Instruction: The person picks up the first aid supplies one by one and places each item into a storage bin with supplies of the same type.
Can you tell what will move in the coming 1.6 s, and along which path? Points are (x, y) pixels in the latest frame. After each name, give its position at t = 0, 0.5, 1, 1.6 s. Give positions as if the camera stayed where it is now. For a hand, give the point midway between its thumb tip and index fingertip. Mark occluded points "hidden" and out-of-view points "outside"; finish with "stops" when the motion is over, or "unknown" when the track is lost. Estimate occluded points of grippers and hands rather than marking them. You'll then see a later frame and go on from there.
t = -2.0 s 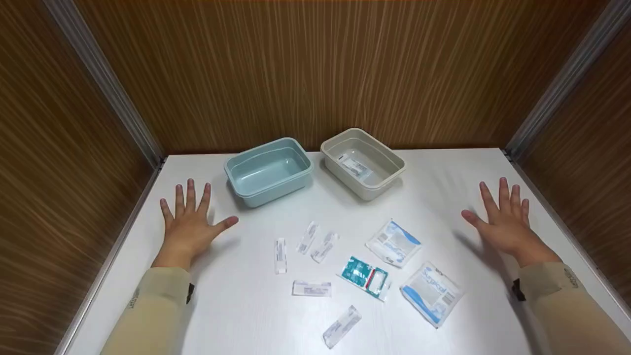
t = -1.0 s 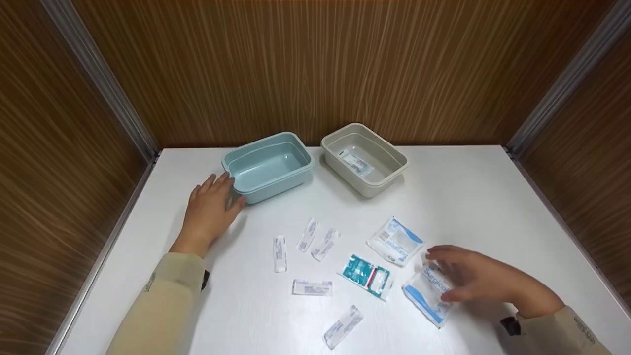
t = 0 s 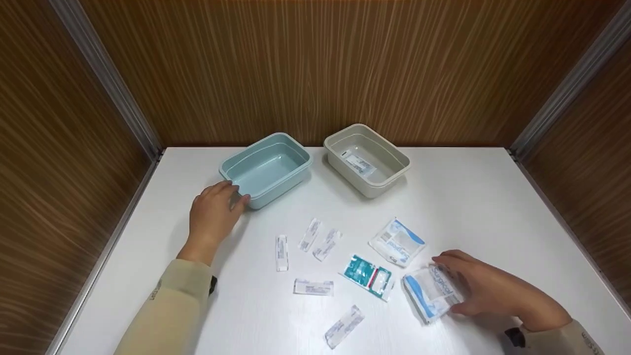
white and blue gauze packet: (433, 293) (435, 238) (414, 188) (392, 150)
right hand: (445, 283) (444, 237) (423, 191) (405, 153)

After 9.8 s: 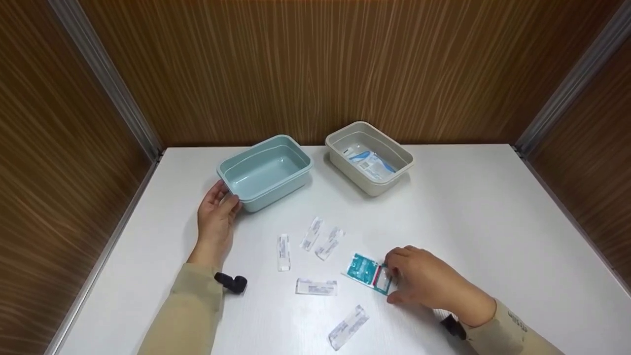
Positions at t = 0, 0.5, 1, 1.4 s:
teal packet with red stripe: (372, 274) (376, 273) (391, 229) (387, 185)
right hand: (393, 286) (400, 279) (413, 237) (414, 198)

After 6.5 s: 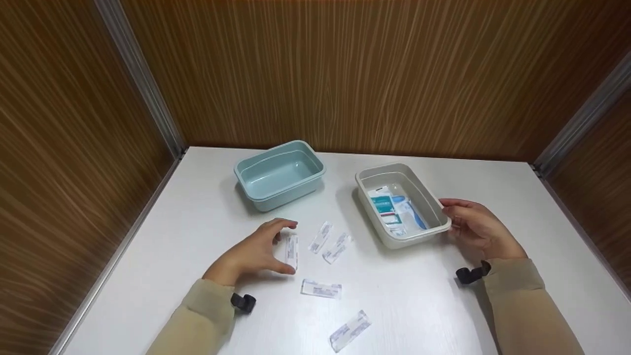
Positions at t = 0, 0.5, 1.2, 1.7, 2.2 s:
white wrapped adhesive bandage: (292, 252) (291, 253) (292, 227) (266, 172) hidden

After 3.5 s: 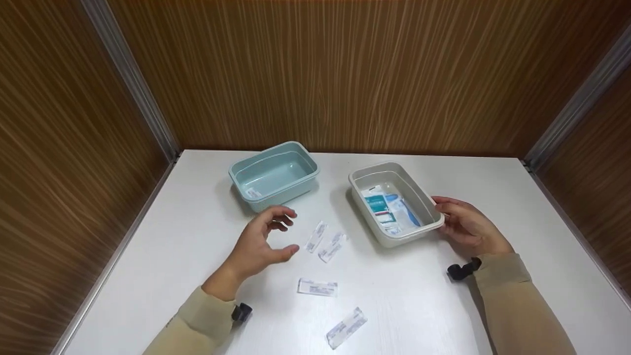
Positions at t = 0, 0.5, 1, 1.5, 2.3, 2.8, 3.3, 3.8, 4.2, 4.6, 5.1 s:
white wrapped adhesive bandage: (317, 288) (317, 288) (317, 288) (319, 288) (320, 286) (312, 260) (282, 203) (262, 171) (263, 191) stops
left hand: (303, 228) (314, 260) (313, 283) (311, 282) (312, 280) (305, 256) (275, 204) (260, 176) (256, 175) (261, 176) (296, 195)

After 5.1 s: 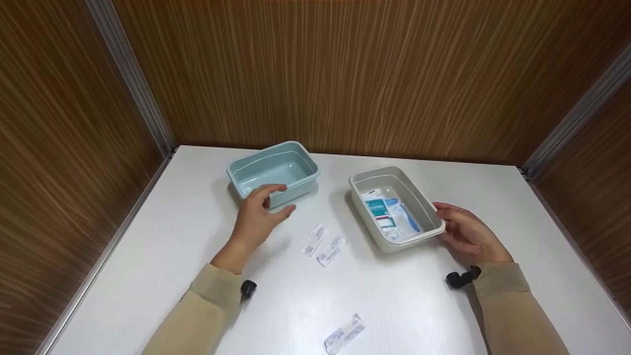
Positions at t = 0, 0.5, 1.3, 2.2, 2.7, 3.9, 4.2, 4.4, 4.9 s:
white wrapped adhesive bandage: (314, 240) (314, 240) (314, 240) (316, 238) (316, 234) (313, 224) (311, 209) (295, 192) (268, 168)
left hand: (297, 196) (313, 217) (321, 235) (321, 236) (312, 229) (312, 224) (305, 210) (290, 194) (265, 169)

